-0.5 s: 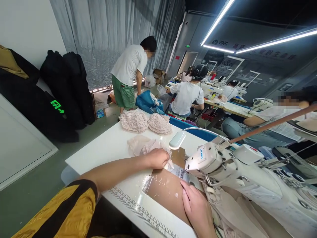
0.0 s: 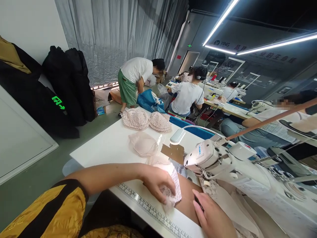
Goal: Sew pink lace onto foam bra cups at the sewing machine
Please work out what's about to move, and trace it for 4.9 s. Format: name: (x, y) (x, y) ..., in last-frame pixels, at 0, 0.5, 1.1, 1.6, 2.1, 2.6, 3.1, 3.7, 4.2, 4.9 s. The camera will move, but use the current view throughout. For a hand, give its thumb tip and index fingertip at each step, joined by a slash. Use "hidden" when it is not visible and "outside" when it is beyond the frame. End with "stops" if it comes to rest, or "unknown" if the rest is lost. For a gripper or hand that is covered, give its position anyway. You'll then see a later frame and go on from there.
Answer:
pink foam bra cup with lace: (166, 180) (164, 184) (164, 182) (165, 188) (165, 192) (166, 195) (167, 197) (168, 200) (169, 198) (187, 219)
pink foam bra cup with lace: (143, 144) (143, 144) (143, 144) (143, 144) (143, 144) (143, 144) (143, 144) (143, 144) (149, 151) (151, 170)
small black thread snips: (198, 202) (201, 204) (204, 208) (191, 187) (184, 180) (184, 183) (184, 182) (183, 182) (190, 184) (194, 197)
left hand: (166, 203)/(173, 198) (167, 167)/(171, 160) (171, 170)/(167, 167) (178, 176)/(173, 175) (178, 178)/(178, 180) (181, 183)/(173, 183) (166, 176)/(172, 175) (172, 176)/(181, 171) (158, 149)/(157, 139) (165, 157)/(164, 158)
right hand: (196, 201)/(191, 191) (210, 216)/(202, 203) (206, 212)/(201, 206) (189, 188)/(182, 182) (182, 183)/(179, 175) (179, 182)/(177, 178) (180, 184)/(179, 187) (176, 179)/(176, 182) (188, 186)/(184, 178) (190, 196)/(184, 194)

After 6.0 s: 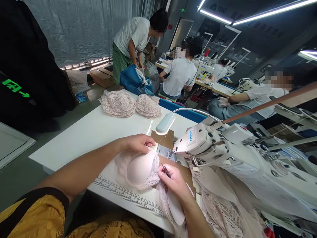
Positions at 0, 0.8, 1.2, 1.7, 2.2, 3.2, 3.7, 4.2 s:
pink foam bra cup with lace: (139, 168) (149, 175) (151, 173) (150, 175) (151, 172) (155, 175) (155, 167) (151, 160)
small black thread snips: (166, 171) (172, 163) (172, 166) (171, 166) (169, 160) (169, 163) (174, 162) (185, 176)
left hand: (147, 153)/(155, 148) (160, 160)/(163, 155) (160, 160)/(164, 151) (162, 169)/(164, 162) (163, 162)/(159, 163) (166, 164)/(162, 165) (162, 153)/(161, 154) (158, 143)/(156, 144)
right hand: (159, 171)/(161, 176) (165, 163)/(164, 161) (164, 165)/(163, 167) (163, 166)/(161, 164) (171, 163)/(165, 157) (166, 164)/(165, 162) (173, 161)/(169, 158) (177, 176)/(176, 172)

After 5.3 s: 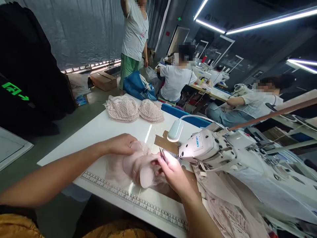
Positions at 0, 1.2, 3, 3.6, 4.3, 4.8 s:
pink foam bra cup with lace: (148, 172) (122, 105) hidden hidden hidden hidden
pink foam bra cup with lace: (125, 165) (121, 109) hidden hidden hidden hidden
small black thread snips: (163, 156) hidden outside outside outside outside
pink lace and mesh bra cup: hidden hidden hidden hidden (252, 230) (189, 197)
pink lace and mesh bra cup: hidden hidden hidden hidden (230, 215) (178, 178)
left hand: (133, 152)/(132, 153) (133, 122)/(133, 111) outside (222, 228)/(226, 220) (243, 214)/(231, 206) unknown
right hand: (158, 156)/(155, 161) (149, 154)/(143, 156) (220, 216)/(218, 208) outside outside outside/(217, 234)

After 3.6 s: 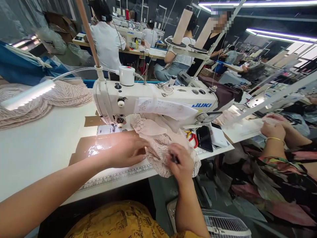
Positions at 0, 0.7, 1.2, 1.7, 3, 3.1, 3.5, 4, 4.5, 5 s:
small black thread snips: (174, 158) (184, 166) (153, 174) (155, 156) (50, 164) (44, 163) (17, 160) (116, 149) (121, 150) (132, 152)
pink lace and mesh bra cup: hidden (167, 143) (106, 154) outside outside outside (8, 178) (8, 176) (61, 174) (73, 170)
pink lace and mesh bra cup: hidden (168, 143) (118, 143) (43, 143) (48, 141) stops
left hand: (144, 156)/(151, 149) (160, 137)/(155, 137) unknown
right hand: (168, 153)/(167, 148) (176, 157)/(173, 154) (150, 168)/(143, 162) (152, 156)/(147, 150) (42, 166)/(44, 164) (37, 162)/(41, 156) (9, 166)/(30, 169) (111, 150)/(113, 144) (116, 153)/(117, 145) (81, 175)/(87, 154)

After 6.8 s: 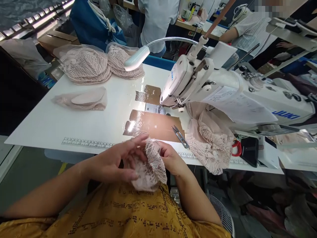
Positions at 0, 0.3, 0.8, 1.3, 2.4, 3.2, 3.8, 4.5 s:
pink lace and mesh bra cup: (146, 167) (144, 162) (152, 150) (149, 148) (151, 143) (138, 148) stops
left hand: (138, 174)/(150, 134) (140, 156)/(151, 129) (148, 144)/(151, 148) (146, 129)/(135, 140) (134, 164)/(133, 170) (139, 145)/(142, 140) (142, 133)/(142, 136) (139, 135)/(144, 137)
right hand: (149, 157)/(148, 152) (151, 153)/(149, 150) (155, 141)/(157, 124) (166, 137)/(152, 138) (171, 134)/(166, 136) (143, 140)/(144, 144) (144, 137)/(145, 136) (145, 139)/(141, 138)

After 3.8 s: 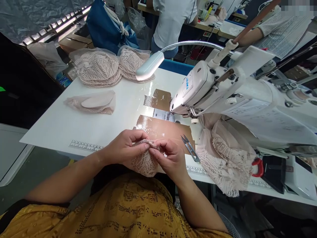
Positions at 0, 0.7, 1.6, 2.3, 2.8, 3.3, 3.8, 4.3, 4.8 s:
pink lace and mesh bra cup: (144, 159) (141, 161) (143, 161) (146, 160) (151, 164) (121, 103) (148, 119) (149, 126) (151, 118)
left hand: (150, 145)/(149, 147) (146, 146)/(152, 149) (152, 149)/(149, 153) (155, 141)/(149, 148) (161, 153)/(159, 154) (129, 91)/(125, 95) (169, 134)/(162, 134) (166, 126)/(166, 126) (165, 121)/(169, 120)
right hand: (151, 149)/(152, 148) (152, 151)/(148, 151) (152, 148)/(154, 151) (155, 145)/(156, 149) (160, 149)/(163, 154) (182, 144)/(179, 144) (183, 134)/(175, 132) (172, 132)/(164, 130) (173, 130)/(165, 124)

